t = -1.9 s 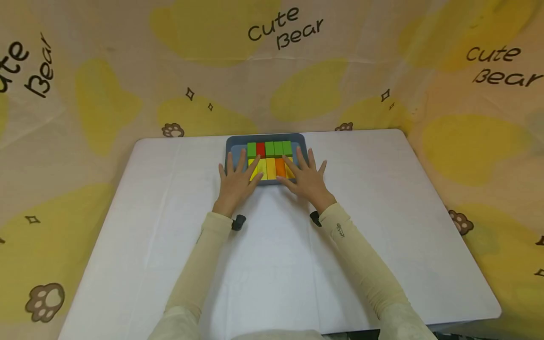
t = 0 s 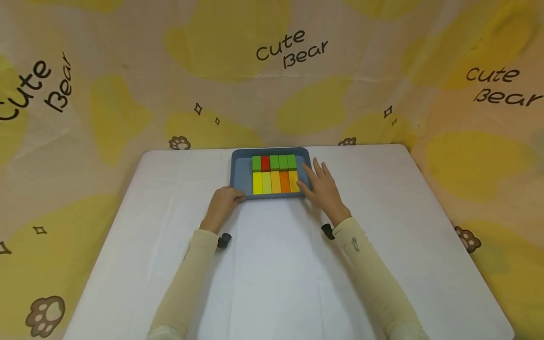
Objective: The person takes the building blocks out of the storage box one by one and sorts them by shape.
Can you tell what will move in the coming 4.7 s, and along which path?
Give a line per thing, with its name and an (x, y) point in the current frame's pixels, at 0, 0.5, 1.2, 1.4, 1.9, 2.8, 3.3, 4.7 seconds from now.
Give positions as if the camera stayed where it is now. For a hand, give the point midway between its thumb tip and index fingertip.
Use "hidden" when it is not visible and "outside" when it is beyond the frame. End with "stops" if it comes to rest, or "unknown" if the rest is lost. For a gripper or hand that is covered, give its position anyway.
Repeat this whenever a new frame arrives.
blue-gray plastic tray: (271, 173) (272, 180) (272, 193) stops
long golden yellow block: (293, 180) (293, 180) (293, 180) (296, 203) (296, 202) (295, 201) (297, 197) (333, 183)
left hand: (242, 198) (241, 207) (241, 224) stops
right hand: (297, 174) (299, 177) (293, 196) (291, 197) (291, 198) (290, 198) (291, 195) (327, 180)

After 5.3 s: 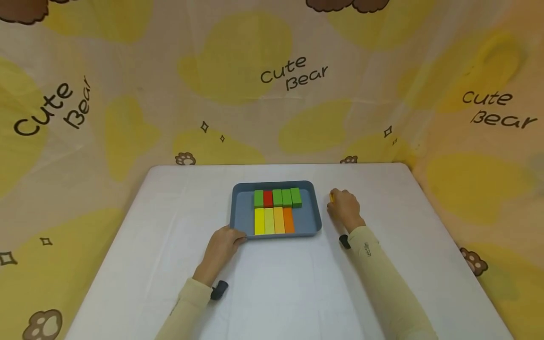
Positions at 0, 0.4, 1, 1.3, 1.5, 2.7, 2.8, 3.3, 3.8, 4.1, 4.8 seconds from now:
right hand: (329, 199) (329, 199) (327, 194) (317, 192) (308, 193) (284, 209) (283, 210) (282, 212) stops

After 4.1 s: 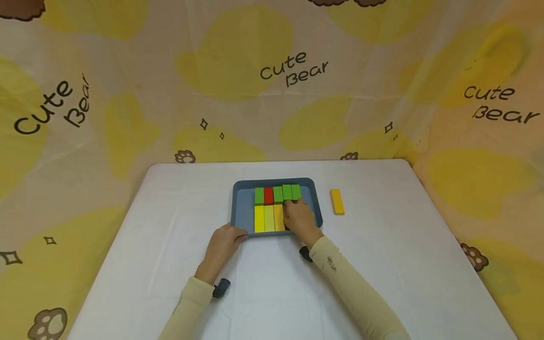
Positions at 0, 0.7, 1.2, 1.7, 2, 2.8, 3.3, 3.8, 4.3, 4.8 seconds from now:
long orange block: (287, 214) (288, 214) (293, 210) (324, 191) (340, 189) (347, 199) stops
right hand: (283, 212) (284, 212) (287, 203) (319, 183) (335, 183) (341, 194) (340, 196) (340, 196) (340, 194) (321, 189)

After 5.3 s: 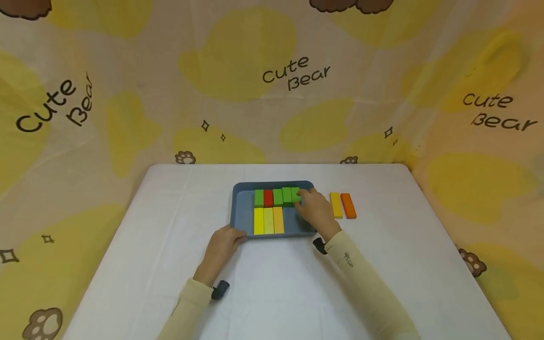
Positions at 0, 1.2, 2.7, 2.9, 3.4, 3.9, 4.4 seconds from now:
long golden yellow block: (278, 220) (276, 219) (280, 210) (290, 204) (338, 189) (359, 199) (360, 202)
right hand: (294, 200) (271, 214) (275, 209) (284, 198) (332, 186) (352, 195) (354, 201)

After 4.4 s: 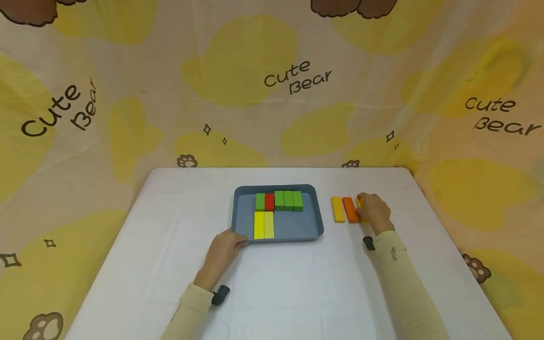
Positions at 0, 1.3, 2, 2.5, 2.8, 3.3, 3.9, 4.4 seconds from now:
right hand: (355, 205) (339, 193) (290, 199) (270, 209) (264, 214) (263, 218) stops

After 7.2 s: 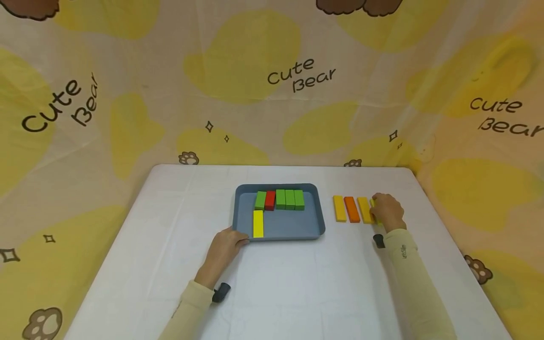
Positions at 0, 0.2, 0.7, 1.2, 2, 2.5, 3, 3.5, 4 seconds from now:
right hand: (372, 205) (372, 205) (371, 205) (358, 197) (283, 202) (256, 215) (253, 218) stops

